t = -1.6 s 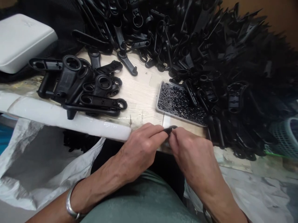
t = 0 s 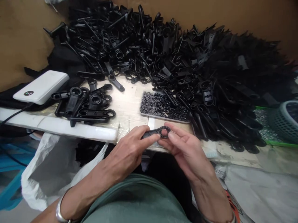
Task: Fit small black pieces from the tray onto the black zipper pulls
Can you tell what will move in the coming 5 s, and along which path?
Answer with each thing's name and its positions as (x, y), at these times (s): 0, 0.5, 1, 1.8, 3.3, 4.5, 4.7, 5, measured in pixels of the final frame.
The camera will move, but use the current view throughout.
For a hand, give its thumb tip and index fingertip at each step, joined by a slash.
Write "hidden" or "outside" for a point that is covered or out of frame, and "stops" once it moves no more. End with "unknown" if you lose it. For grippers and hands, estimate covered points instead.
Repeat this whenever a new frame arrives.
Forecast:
black plastic pull with ring end: (156, 133) (154, 132) (156, 131) (198, 99) hidden hidden hidden hidden
clear tray of small black pieces and springs: (165, 108) (165, 108) (165, 108) (165, 108) (148, 110) (146, 109) (147, 107) (148, 104)
black plastic pull with long stem: (171, 98) (171, 98) (171, 98) (171, 98) (171, 98) (154, 96) (155, 96) (161, 93)
left hand: (139, 143)/(161, 137) (140, 143)/(159, 136) (142, 141)/(161, 135) (138, 129)/(147, 128) (131, 124)/(134, 129) (132, 123)/(136, 128) (133, 119)/(138, 124) (132, 117)/(136, 121)
right hand: (168, 132)/(165, 123) (168, 131)/(164, 122) (166, 128)/(164, 119) (204, 85)/(198, 78) (189, 105)/(179, 101) (155, 102)/(155, 95) (157, 100)/(156, 93) (165, 97)/(164, 90)

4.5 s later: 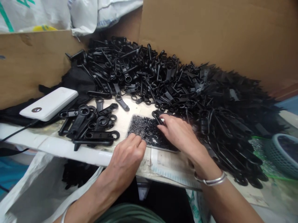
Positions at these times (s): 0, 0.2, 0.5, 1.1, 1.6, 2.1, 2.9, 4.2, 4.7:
black plastic pull with ring end: (102, 135) (102, 135) (102, 135) (107, 136) (106, 137) (140, 152) (154, 160) stops
black plastic pull with long stem: (158, 119) (159, 118) (165, 116) (164, 114) stops
tiny metal spring: hidden hidden hidden hidden hidden hidden hidden (134, 125) (170, 148)
tiny black pin: hidden hidden hidden hidden hidden hidden hidden (160, 147) (174, 151)
left hand: (137, 148)/(141, 153) (138, 143)/(142, 149) (137, 141)/(141, 145) (109, 137)/(119, 137) (106, 137)/(103, 145) (128, 151)/(136, 154) (139, 143)/(140, 148) (149, 127)/(147, 128) (169, 154)/(169, 151)
right hand: (160, 126)/(160, 119) (162, 124)/(161, 116) (169, 123)/(169, 115) (178, 125)/(182, 128) (188, 139)/(190, 136) unknown

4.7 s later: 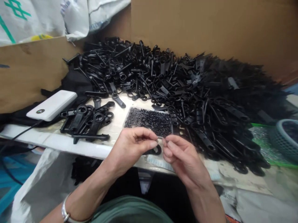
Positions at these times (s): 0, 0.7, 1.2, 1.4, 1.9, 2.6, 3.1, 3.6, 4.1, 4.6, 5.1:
tiny metal spring: (159, 138) (157, 145) (157, 147) (157, 147) (156, 146) (156, 146) (157, 147) (157, 146) (158, 146) (158, 146) (158, 143)
tiny black pin: (164, 140) (161, 144) (159, 147) (159, 147) (158, 146) (159, 146) (159, 147) (159, 146) (160, 145) (161, 146) (160, 143)
left hand: (158, 143)/(158, 140) (158, 148)/(157, 144) (157, 148)/(157, 146) (156, 148)/(157, 147) (156, 148)/(156, 146) (156, 147)/(156, 145) (155, 148)/(157, 147) (156, 148)/(157, 148) (156, 147)/(158, 147) (159, 146)/(158, 145) (159, 144)/(156, 142)
right hand: (167, 143)/(166, 139) (160, 149)/(162, 143) (160, 148)/(163, 144) (161, 148)/(163, 144) (162, 150)/(163, 146) (162, 150)/(162, 148) (163, 151)/(161, 149) (162, 152)/(161, 148) (162, 151)/(162, 147) (163, 147)/(169, 142) (162, 147)/(166, 142)

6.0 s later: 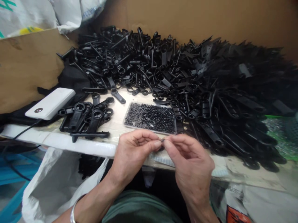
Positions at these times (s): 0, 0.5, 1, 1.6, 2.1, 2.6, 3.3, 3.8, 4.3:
tiny metal spring: (162, 140) (161, 142) (159, 142) (159, 142) (161, 141) (160, 137) (157, 135) (158, 137) (158, 139)
left hand: (164, 143)/(161, 139) (162, 143)/(161, 141) (159, 143)/(162, 139) (160, 144)/(160, 141) (162, 142)/(161, 140) (162, 139)/(160, 134) (160, 136)/(157, 132) (160, 136)/(157, 132) (159, 139)/(155, 133)
right hand: (166, 143)/(170, 138) (166, 146)/(167, 141) (165, 147)/(166, 140) (164, 145)/(167, 142) (163, 147)/(166, 143) (168, 140)/(171, 136) (166, 139)/(164, 135) (168, 140)/(167, 135) (169, 141)/(168, 139)

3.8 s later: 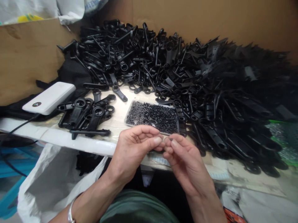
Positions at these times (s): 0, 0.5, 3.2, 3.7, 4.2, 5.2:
tiny metal spring: (162, 138) (162, 140) hidden hidden (142, 131) (153, 133)

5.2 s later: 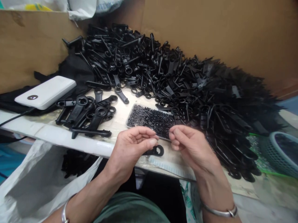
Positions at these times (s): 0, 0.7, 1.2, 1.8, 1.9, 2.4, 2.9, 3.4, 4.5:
tiny metal spring: (157, 138) (161, 142) (160, 143) (162, 146) (161, 146) (162, 147) (162, 146) hidden hidden
left hand: (161, 141)/(157, 134) (163, 142)/(158, 136) (162, 144)/(158, 137) (163, 148)/(159, 141) (163, 148)/(159, 140) (164, 148)/(160, 144) (164, 148)/(163, 145) (150, 152)/(155, 146) (144, 155)/(149, 156)
right hand: (173, 129)/(170, 130) (169, 145)/(168, 139) (171, 147)/(171, 143) (168, 152)/(169, 148) (167, 151)/(170, 147) (163, 150)/(167, 148) (165, 149)/(163, 146) (172, 147)/(171, 146) (161, 154)/(158, 152)

